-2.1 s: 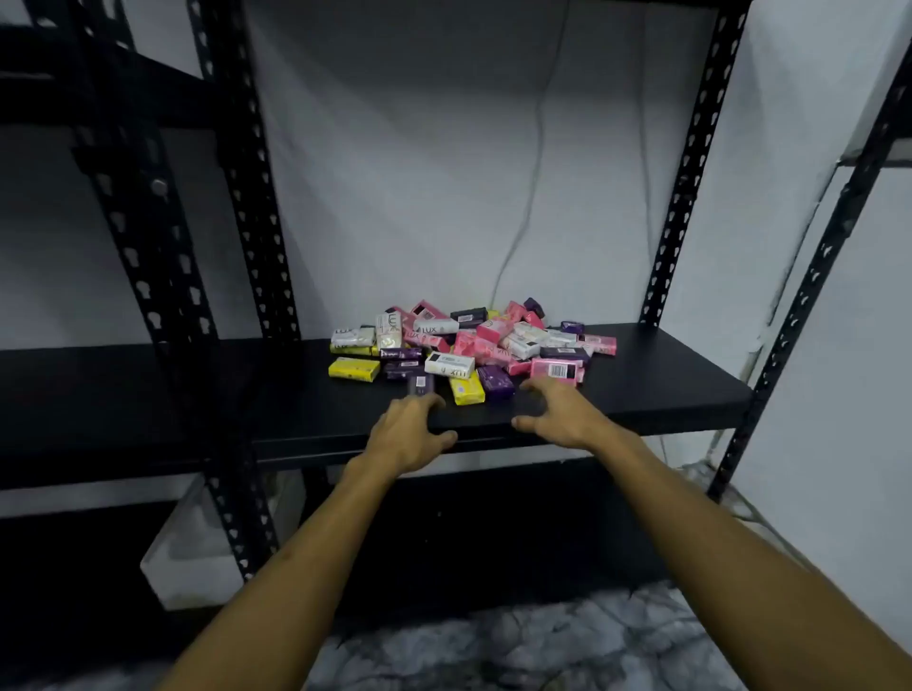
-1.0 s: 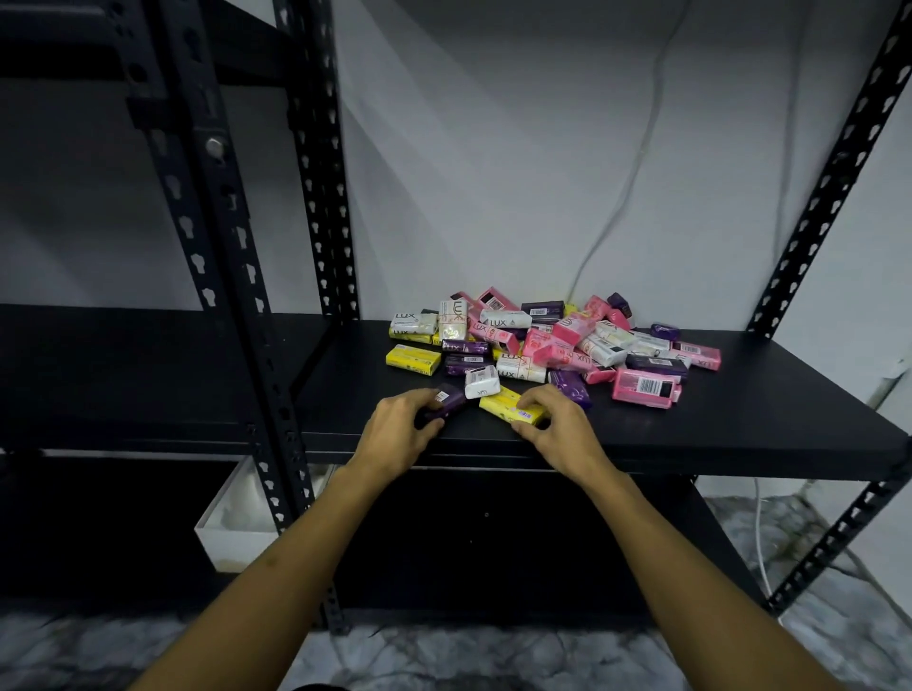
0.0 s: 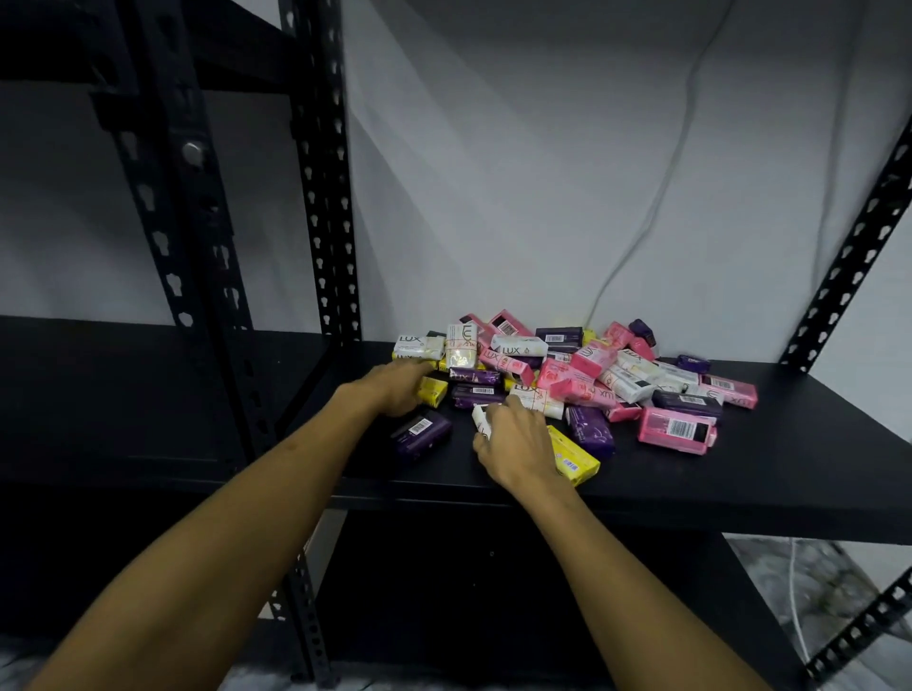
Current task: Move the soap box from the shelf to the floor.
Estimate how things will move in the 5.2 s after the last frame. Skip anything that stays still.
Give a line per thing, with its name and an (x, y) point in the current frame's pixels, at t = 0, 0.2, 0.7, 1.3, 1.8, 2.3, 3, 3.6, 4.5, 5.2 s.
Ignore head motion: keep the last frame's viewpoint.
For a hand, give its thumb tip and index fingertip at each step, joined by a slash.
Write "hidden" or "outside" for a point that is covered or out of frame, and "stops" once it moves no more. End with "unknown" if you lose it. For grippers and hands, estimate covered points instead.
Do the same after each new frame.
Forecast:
yellow soap box: (571, 457) (571, 457) (571, 457) (539, 459) (530, 485) (576, 678) outside hidden hidden hidden
yellow soap box: (430, 390) (429, 389) (443, 396) (443, 422) (460, 457) (532, 639) outside outside outside outside
white soap box: (482, 420) (483, 420) (558, 421) (548, 443) (546, 463) (593, 640) outside outside outside outside
left hand: (416, 399)/(433, 366) (425, 407)/(423, 377) (454, 417)/(427, 406) (443, 443)/(442, 395) (459, 486)/(462, 427) (541, 666)/(534, 579) outside outside (616, 569)/(586, 511) (510, 436)/(482, 393)
right hand: (477, 427)/(490, 413) (485, 433)/(491, 423) (549, 437)/(564, 405) (542, 465)/(550, 432) (540, 488)/(542, 452) (574, 663)/(581, 609) outside outside (670, 551)/(686, 521) (572, 451)/(592, 444)

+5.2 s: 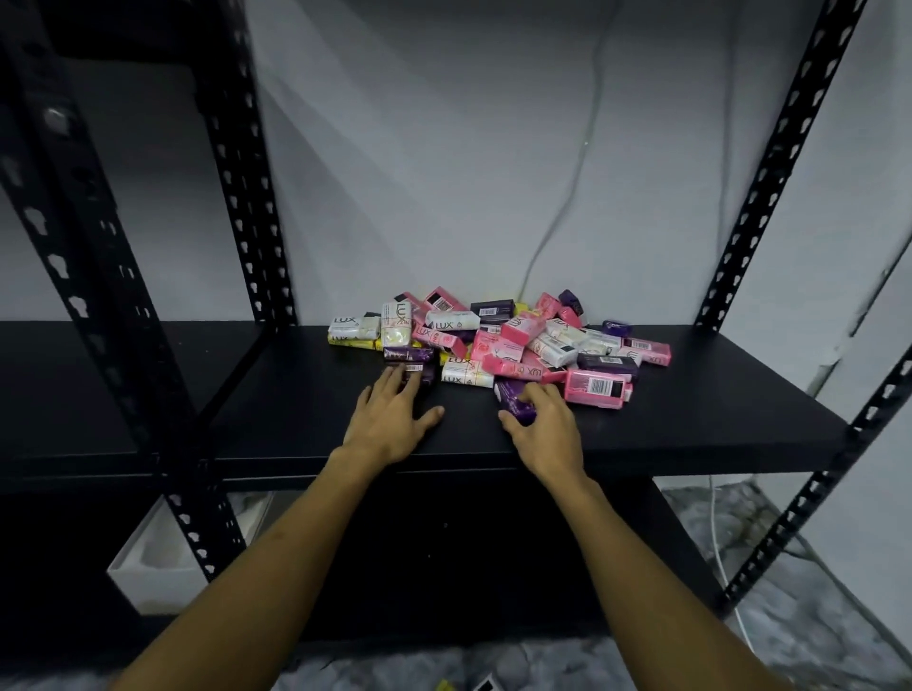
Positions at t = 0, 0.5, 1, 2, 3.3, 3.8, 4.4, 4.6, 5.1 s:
purple soap box: (415, 372) (423, 405) (416, 408) hidden hidden hidden hidden hidden hidden
purple soap box: (514, 399) (509, 418) (511, 420) (491, 423) outside hidden hidden hidden hidden
pink soap box: (439, 339) (439, 339) (440, 353) (429, 393) outside outside outside outside outside
pink soap box: (513, 368) (513, 368) (504, 369) (506, 400) outside outside outside outside outside
left hand: (440, 405)/(415, 366) (433, 428)/(426, 400) (431, 376)/(438, 337) (438, 420)/(432, 375) outside outside outside outside (492, 520)/(459, 472)
right hand: (499, 414)/(518, 406) (508, 436)/(516, 419) (509, 393)/(493, 352) (493, 427)/(501, 383) outside outside outside outside (541, 513)/(554, 487)

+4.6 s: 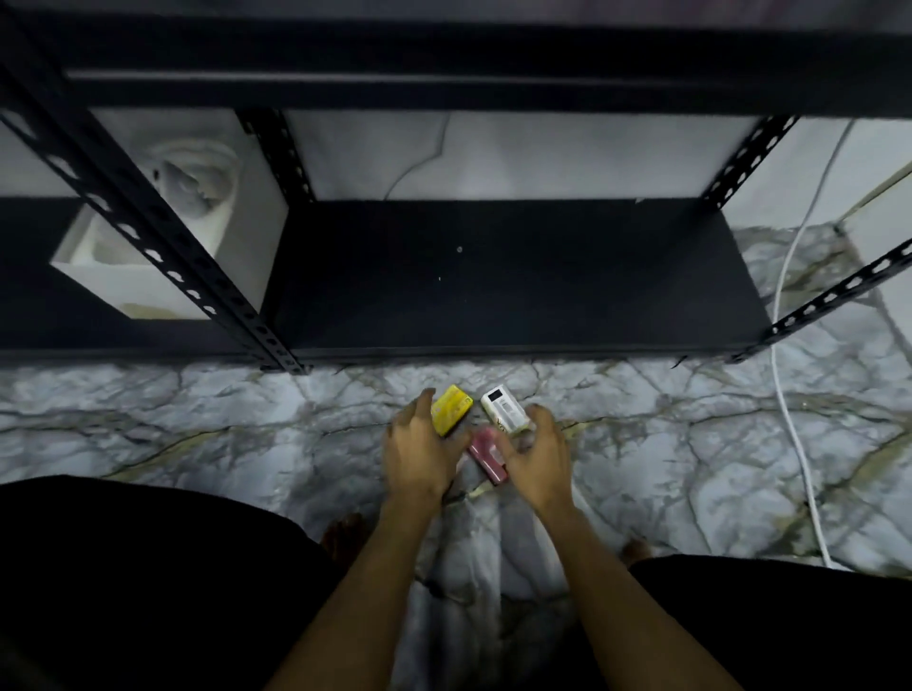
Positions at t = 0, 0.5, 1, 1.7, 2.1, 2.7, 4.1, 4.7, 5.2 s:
white soap box: outside outside outside outside outside outside outside (521, 163) (486, 503)
white soap box: outside outside outside outside outside outside outside (427, 89) (449, 480)
pink soap box: outside outside outside outside outside outside outside (594, 121) (500, 493)
left hand: (475, 425)/(433, 392) (552, 92)/outside outside outside outside outside outside (486, 151)/(426, 61) (477, 508)/(451, 481)
right hand: (493, 431)/(520, 414) (652, 90)/(681, 55) outside outside outside outside outside (542, 198)/(563, 85) (489, 527)/(501, 491)

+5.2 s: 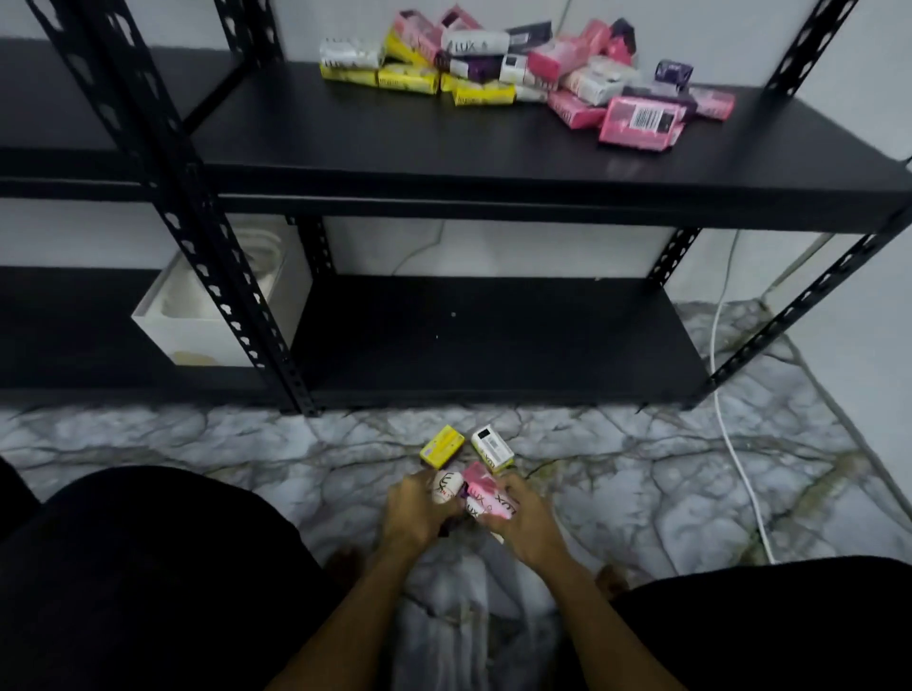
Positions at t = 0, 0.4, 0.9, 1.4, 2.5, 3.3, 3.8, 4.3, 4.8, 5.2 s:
white soap box: (477, 509) (477, 548) hidden hidden hidden hidden hidden hidden hidden hidden
white soap box: (447, 486) (452, 540) (455, 548) (448, 548) stops
pink soap box: (489, 499) (490, 537) stops
white soap box: (351, 53) (351, 53) (351, 53) (351, 53) (351, 53) (351, 53) (374, 52) (383, 108) (421, 139) (473, 143)
yellow soap box: (483, 94) (483, 94) (483, 94) (483, 94) (483, 94) (483, 94) (468, 90) (465, 103) (511, 140) (570, 146)
left hand: (470, 510)/(448, 492) (468, 550)/(443, 526) (466, 570)/(441, 529) (451, 555)/(438, 553) (484, 287)/(463, 261) (425, 119)/(408, 113) (393, 75)/(367, 29) (402, 108)/(379, 79) (439, 146)/(424, 109) (496, 134)/(478, 107)
right hand: (480, 528)/(489, 498) (485, 560)/(493, 531) (478, 570)/(492, 532) (497, 549)/(498, 550) (538, 292)/(550, 274) (474, 126)/(488, 119) (466, 100)/(483, 74) (463, 111)/(474, 93) (513, 149)/(521, 129) (567, 156)/(572, 135)

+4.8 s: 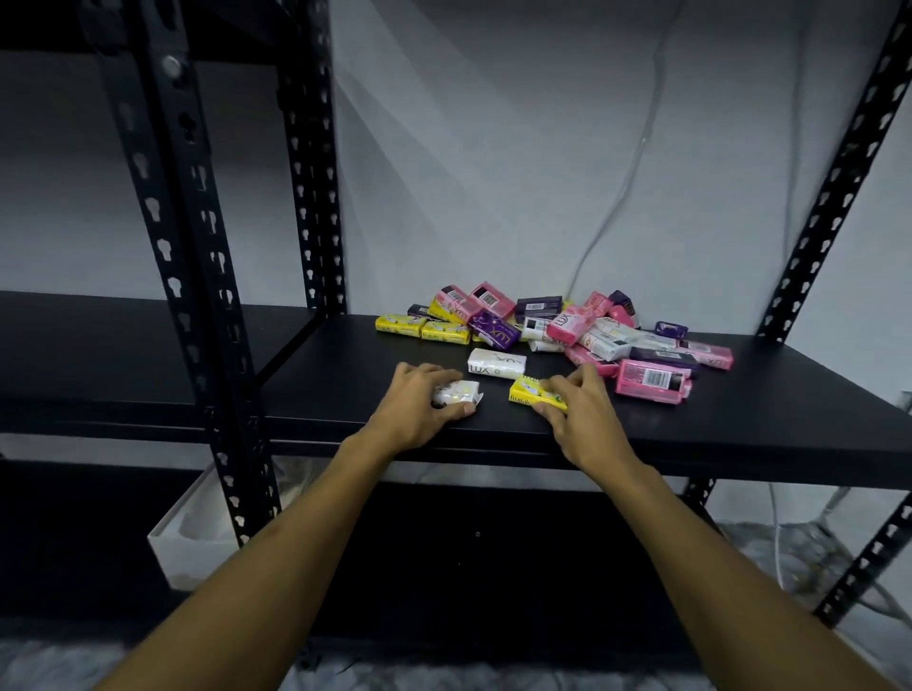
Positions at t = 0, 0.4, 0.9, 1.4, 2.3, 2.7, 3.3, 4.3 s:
white soap box: (456, 393) (502, 401) (492, 398) (492, 398) (513, 415) (516, 423) outside hidden
yellow soap box: (536, 395) (590, 403) (616, 410) (616, 410) (601, 420) (595, 423) outside outside
white soap box: (496, 363) (496, 363) (508, 364) (496, 348) (507, 390) (511, 401) (487, 690) outside
pink soap box: (653, 380) (653, 380) (642, 378) (618, 382) (614, 399) (614, 406) (563, 681) outside
left hand: (472, 405)/(459, 370) (523, 401)/(506, 372) (513, 374)/(517, 351) (499, 371)/(505, 332) (510, 428)/(520, 368) (521, 441)/(513, 377) outside/(481, 640) outside
right hand: (539, 406)/(544, 388) (589, 415)/(591, 395) (652, 394)/(650, 351) (627, 396)/(620, 371) (612, 422)/(618, 396) (609, 436)/(619, 409) outside/(562, 669) outside

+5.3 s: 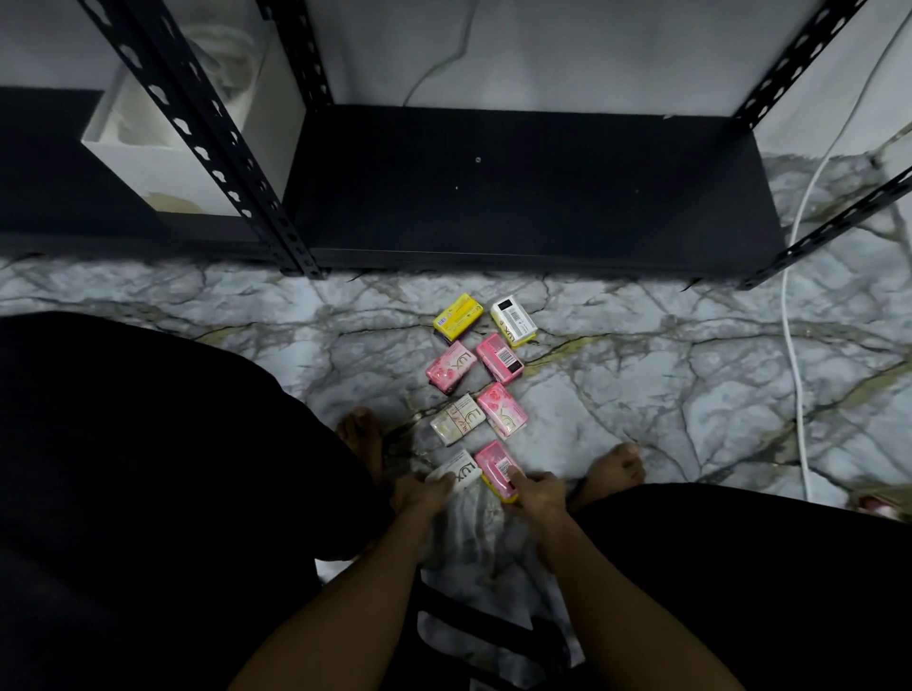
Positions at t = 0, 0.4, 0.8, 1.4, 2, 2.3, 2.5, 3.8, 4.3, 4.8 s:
yellow soap box: (497, 490) (512, 486) (521, 495) hidden hidden hidden hidden hidden hidden hidden
left hand: (456, 481)/(438, 487) (460, 464)/(438, 470) (485, 358)/(456, 349) outside outside outside outside outside outside outside
right hand: (505, 471)/(516, 487) (510, 458)/(522, 470) (549, 345)/(563, 348) outside outside outside outside outside outside outside

